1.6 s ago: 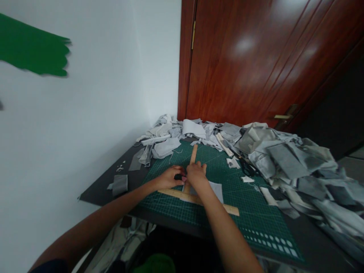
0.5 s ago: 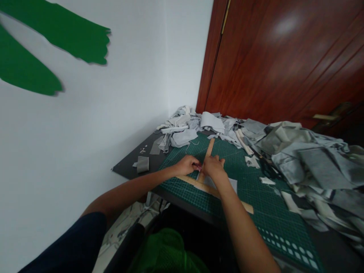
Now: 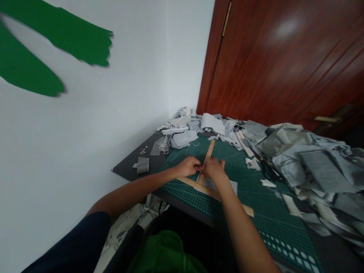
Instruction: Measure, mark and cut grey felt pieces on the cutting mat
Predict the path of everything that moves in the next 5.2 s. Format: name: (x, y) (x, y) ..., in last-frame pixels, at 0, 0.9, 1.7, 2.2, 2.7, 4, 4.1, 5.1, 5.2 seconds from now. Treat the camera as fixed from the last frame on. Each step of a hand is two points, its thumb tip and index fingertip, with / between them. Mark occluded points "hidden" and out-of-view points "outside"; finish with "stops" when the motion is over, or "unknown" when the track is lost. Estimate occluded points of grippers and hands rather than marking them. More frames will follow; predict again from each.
pink tailor's chalk: (199, 168) (200, 166) (199, 171) (197, 177) (197, 178) (198, 176) (198, 174) (197, 168) (195, 168)
left hand: (198, 169)/(202, 171) (198, 168)/(202, 170) (197, 173)/(200, 175) (195, 180)/(198, 181) (196, 177)/(199, 180) (196, 175)/(197, 181) (197, 173)/(198, 178) (195, 168)/(198, 171) (194, 168)/(196, 169)

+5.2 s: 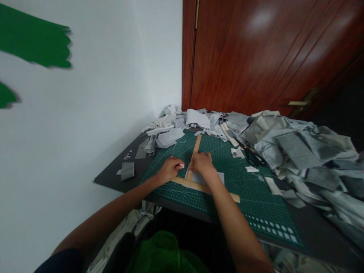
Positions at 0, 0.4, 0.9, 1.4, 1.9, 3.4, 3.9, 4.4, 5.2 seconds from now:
wooden ruler: (201, 188) (201, 188) (201, 186) (199, 185) (199, 186) (198, 185) (199, 186) (180, 176) (167, 170)
wooden ruler: (194, 155) (194, 154) (196, 155) (195, 155) (195, 155) (219, 149) stops
rectangular grey felt piece: (205, 179) (205, 179) (205, 179) (205, 179) (205, 179) (206, 176) (207, 175) (212, 169) (212, 177)
left hand: (181, 166)/(184, 167) (186, 174)/(189, 168) (204, 197)/(206, 188) (205, 189)/(204, 191) (207, 194)/(204, 192) (200, 185)/(204, 188) (200, 189)/(203, 188) (180, 176)/(184, 177) (178, 174)/(176, 174)
right hand: (192, 171)/(193, 165) (192, 168)/(194, 163) (193, 162)/(194, 163) (194, 160)/(195, 162) (192, 160)/(197, 156) (208, 170)/(205, 167) (208, 171)/(207, 170) (216, 162)/(213, 163) (213, 170)/(214, 165)

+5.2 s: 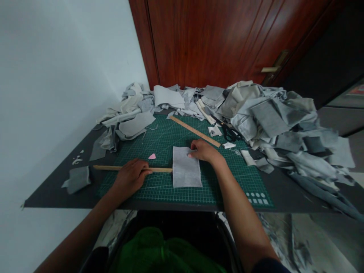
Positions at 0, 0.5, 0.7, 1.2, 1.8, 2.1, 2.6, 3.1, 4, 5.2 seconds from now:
pink tailor's chalk: (152, 156) (152, 156) (152, 156) (152, 156) (152, 156) (160, 153) (171, 149) (182, 145) (175, 158) (182, 145)
wooden ruler: (134, 169) (154, 163) (166, 167) (165, 169) (166, 168) (168, 168) (168, 168) (171, 168) (167, 171) (170, 169)
rectangular grey felt piece: (187, 167) (175, 180) (175, 180) (175, 180) (175, 180) (175, 180) (175, 180) (177, 182) (175, 190) (176, 189)
left hand: (149, 170)/(147, 170) (160, 161)/(164, 163) (173, 167)/(177, 167) (180, 181)/(183, 170) (181, 184)/(187, 173) (160, 161)/(160, 153) (158, 157)/(159, 158) (185, 184)/(186, 172) (179, 205)/(184, 173) (185, 189)/(181, 171)
right hand: (191, 156)/(191, 151) (188, 159)/(188, 154) (201, 141)/(201, 143) (212, 133)/(212, 130) (221, 129)/(219, 127) (175, 151)/(172, 152) (161, 162)/(158, 154) (180, 147)/(181, 148) (172, 159)/(174, 159) (177, 146)/(180, 148)

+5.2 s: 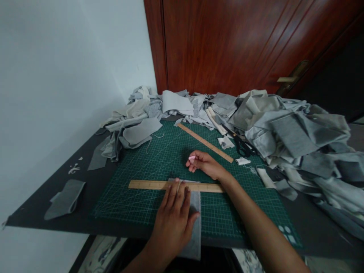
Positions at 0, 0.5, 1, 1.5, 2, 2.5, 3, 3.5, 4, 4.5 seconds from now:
pink tailor's chalk: (192, 159) (191, 158) (192, 158) (189, 160) (189, 159) (189, 159) (185, 162) (172, 180) stops
right hand: (189, 160)/(190, 162) (188, 159)/(190, 161) (188, 159)/(189, 161) (187, 161)/(187, 164) (186, 161)/(187, 164) (186, 161)/(187, 164) (183, 164)/(179, 163) (174, 178)/(168, 181) (174, 180)/(167, 184) (178, 182)/(172, 189)

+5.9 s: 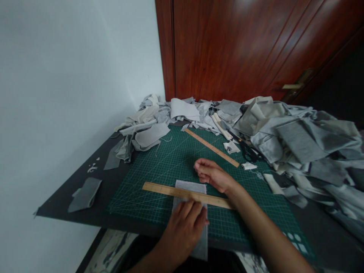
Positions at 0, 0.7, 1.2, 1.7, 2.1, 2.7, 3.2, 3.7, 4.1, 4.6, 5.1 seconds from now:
wooden ruler: (190, 196) (182, 166) (185, 158) (186, 154) (177, 171) (185, 176) (184, 180) stops
rectangular grey felt piece: (191, 215) (183, 194) (170, 183) (166, 183) (164, 182) (166, 179) stops
left hand: (206, 221)/(206, 210) (186, 186)/(186, 175) (186, 187)/(182, 177) (178, 185)/(176, 173) (171, 180)/(176, 172) (173, 182)/(178, 176) (181, 181)/(188, 170) stops
right hand: (195, 166)/(197, 168) (210, 176)/(212, 174) (205, 170)/(209, 173) (200, 167)/(207, 172) (187, 191)/(197, 193) (191, 184)/(192, 184) (183, 193)/(188, 176) (195, 171)/(195, 169) (195, 168)/(196, 165) (192, 167)/(194, 167) (192, 169)/(194, 169)

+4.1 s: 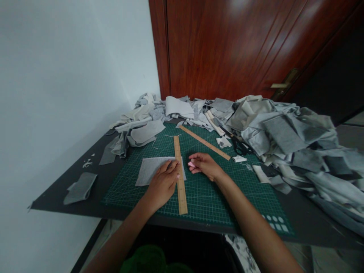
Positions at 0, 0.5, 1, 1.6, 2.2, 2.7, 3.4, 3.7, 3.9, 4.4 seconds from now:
pink tailor's chalk: (191, 164) (189, 162) (186, 164) (185, 169) (184, 169) (185, 170) (188, 182) (187, 170) (186, 173) (189, 184)
right hand: (189, 162)/(189, 159) (185, 160)/(187, 161) (186, 162)/(187, 163) (187, 168)/(185, 172) (185, 168)/(183, 175) (186, 170)/(183, 175) (189, 181)/(188, 184) (188, 169)/(187, 172) (188, 171)/(185, 176) (193, 180)/(189, 185)

